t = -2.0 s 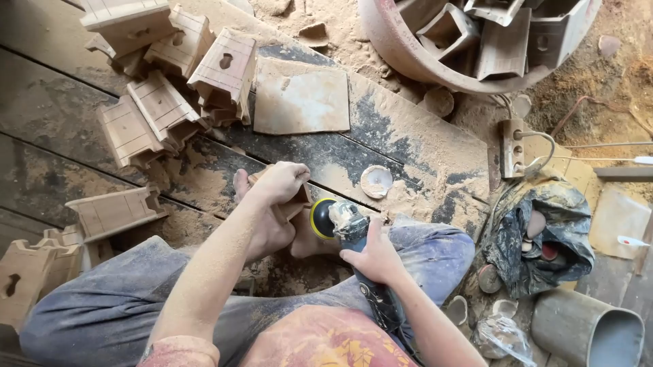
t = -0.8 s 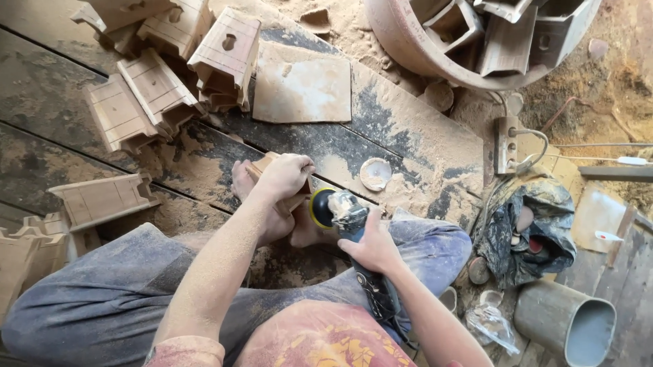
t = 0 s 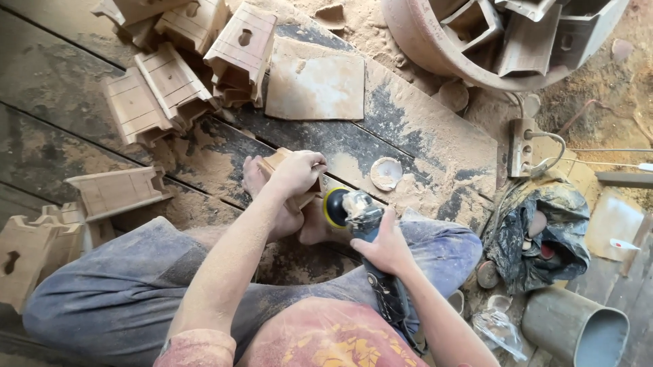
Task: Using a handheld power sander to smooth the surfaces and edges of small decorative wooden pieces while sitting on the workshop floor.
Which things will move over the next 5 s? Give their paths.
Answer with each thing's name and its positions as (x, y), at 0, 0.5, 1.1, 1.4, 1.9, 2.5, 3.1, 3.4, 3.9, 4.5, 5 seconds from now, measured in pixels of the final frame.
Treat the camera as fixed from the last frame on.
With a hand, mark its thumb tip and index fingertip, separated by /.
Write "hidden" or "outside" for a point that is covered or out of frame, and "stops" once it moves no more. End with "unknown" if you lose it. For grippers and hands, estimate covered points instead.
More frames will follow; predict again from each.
handheld power sander with yellow pad: (365, 221) (363, 220) (364, 221) (387, 232) (350, 236) (356, 235) (352, 233) (349, 236) (369, 235) (383, 230) (377, 225)
left hand: (325, 167)/(325, 167) (325, 167)/(325, 170) (324, 167)/(323, 169) (321, 162)/(323, 166) (324, 158)/(327, 163) (326, 159)/(328, 164) (326, 160)/(330, 163) (325, 160)/(330, 164) (310, 163)/(316, 162) (277, 193)/(267, 169) (318, 164)/(319, 167)
right hand: (353, 241)/(380, 219) (352, 242)/(377, 214) (354, 244)/(378, 218) (377, 259)/(403, 232) (344, 264)/(365, 230) (348, 260)/(372, 229) (343, 256)/(367, 226) (339, 260)/(364, 232) (358, 258)/(383, 230) (370, 251)/(397, 233) (365, 247)/(390, 222)

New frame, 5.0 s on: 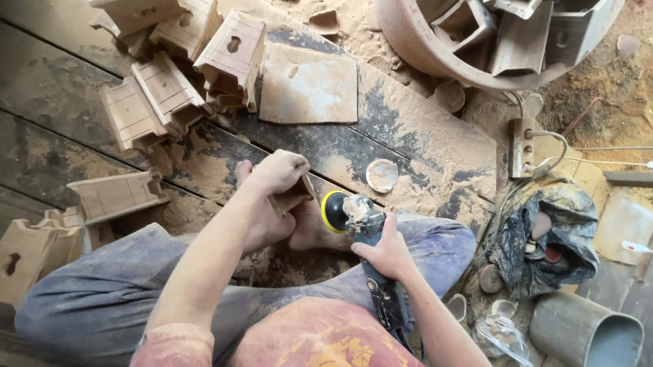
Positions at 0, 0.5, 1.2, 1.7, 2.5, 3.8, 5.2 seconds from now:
handheld power sander with yellow pad: (366, 226) (350, 224) (356, 221) (348, 223) (344, 224) (353, 222) (352, 235)
right hand: (353, 249)/(380, 224) (342, 247)/(367, 221) (343, 243)/(372, 219) (335, 248)/(363, 218) (327, 246)/(358, 221) (340, 242)/(369, 219) (343, 260)/(368, 233)

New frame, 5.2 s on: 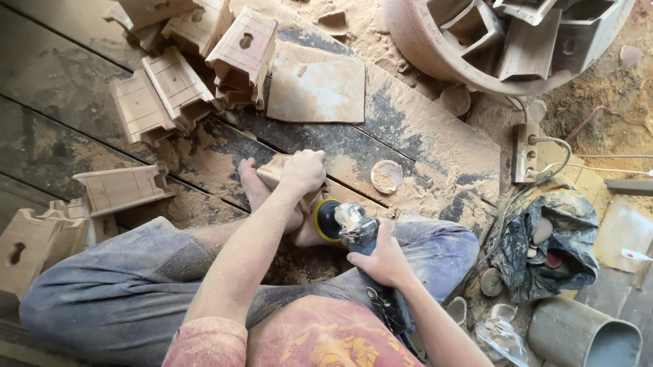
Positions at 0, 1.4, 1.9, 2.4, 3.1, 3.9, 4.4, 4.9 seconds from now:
handheld power sander with yellow pad: (359, 233) (351, 234) (368, 232) (375, 229) (358, 223) (364, 223) (357, 224) (356, 223)
left hand: (322, 162)/(324, 167) (321, 161)/(323, 167) (294, 164)/(314, 161) (284, 180)/(279, 166) (322, 169)/(323, 174) stops
right hand: (350, 258)/(375, 232) (343, 257)/(367, 228) (356, 257)/(381, 231) (362, 251)/(390, 228) (351, 244)/(374, 216) (352, 246)/(378, 219) (347, 242)/(374, 218) (345, 243)/(372, 219)

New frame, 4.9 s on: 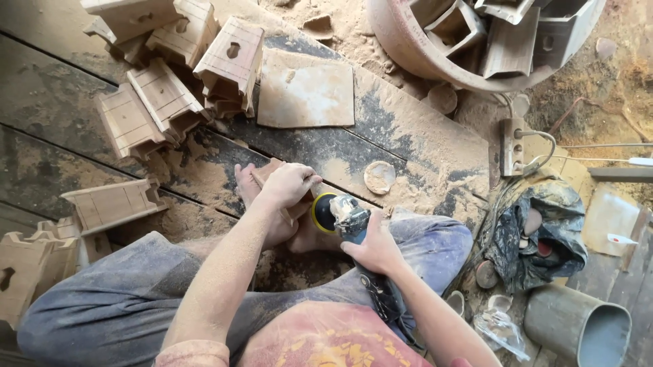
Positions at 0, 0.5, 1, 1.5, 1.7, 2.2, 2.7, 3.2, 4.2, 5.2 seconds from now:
handheld power sander with yellow pad: (352, 226) (368, 222) (364, 240) (344, 238) (342, 239) (351, 237) (347, 238) (346, 238) (381, 235) (367, 233)
left hand: (319, 177)/(314, 181) (317, 168)/(313, 175) (316, 162)/(312, 168) (318, 161)/(313, 168) (318, 161)/(314, 168) (317, 162)/(313, 169) (318, 162)/(314, 168) (320, 164)/(315, 169) (262, 185)/(267, 156) (316, 178)/(309, 186)
right hand: (342, 247)/(368, 221) (357, 245)/(383, 223) (358, 263)/(378, 232) (341, 264)/(361, 235) (340, 264)/(359, 233) (346, 263)/(367, 233) (343, 262)/(363, 232) (339, 264)/(361, 229) (370, 259)/(397, 233) (356, 253)/(379, 226)

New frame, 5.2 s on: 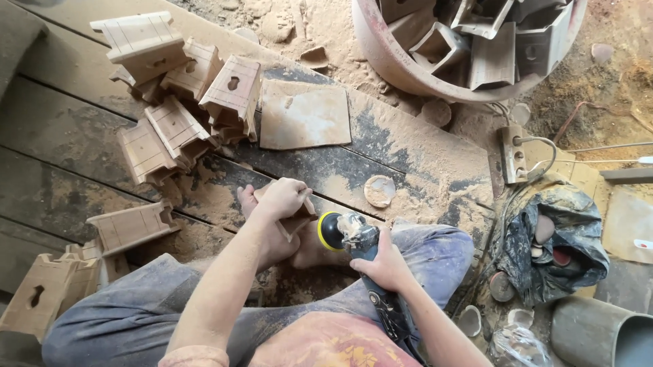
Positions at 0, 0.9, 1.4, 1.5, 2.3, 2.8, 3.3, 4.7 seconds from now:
handheld power sander with yellow pad: (362, 243) (347, 236) (350, 234) (347, 234) (345, 236) (360, 235) (363, 249) (340, 249)
left hand: (312, 191)/(306, 200) (313, 190)/(309, 197) (311, 189)/(306, 196) (312, 189)/(308, 196) (312, 190)/(307, 196) (308, 197)/(310, 196) (304, 177)/(307, 185) (310, 181)/(313, 184)
right hand: (351, 261)/(374, 235) (340, 259)/(363, 234) (343, 254)/(366, 231) (340, 256)/(364, 232) (340, 257)/(363, 230) (348, 256)/(375, 233) (355, 271)/(376, 240) (333, 271)/(357, 246)

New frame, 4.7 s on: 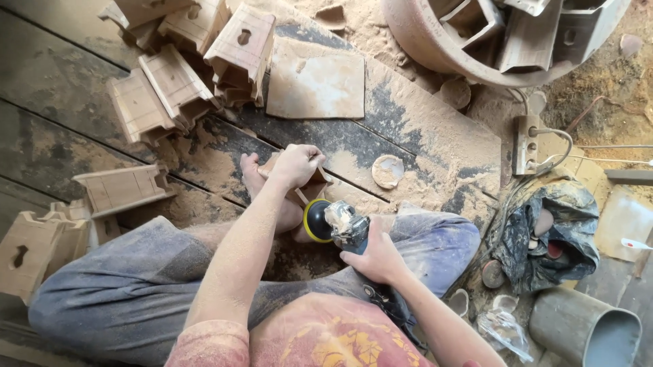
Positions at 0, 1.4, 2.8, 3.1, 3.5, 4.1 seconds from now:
handheld power sander with yellow pad: (350, 232) (349, 233) (406, 236) (406, 238) (402, 235) (384, 233)
hollow wooden box piece: (296, 178) (295, 177) (304, 203) (302, 194) (78, 192) (78, 212)
left hand: (321, 158)/(324, 160) (323, 158)/(324, 162) (309, 210)/(293, 172) (312, 220)/(308, 170) (106, 177)/(36, 144) (130, 135)/(104, 86)
right hand: (342, 255)/(367, 231) (340, 258)/(366, 234) (389, 256)/(421, 236) (391, 259)/(423, 235) (386, 253)/(416, 230) (368, 254)/(395, 223)

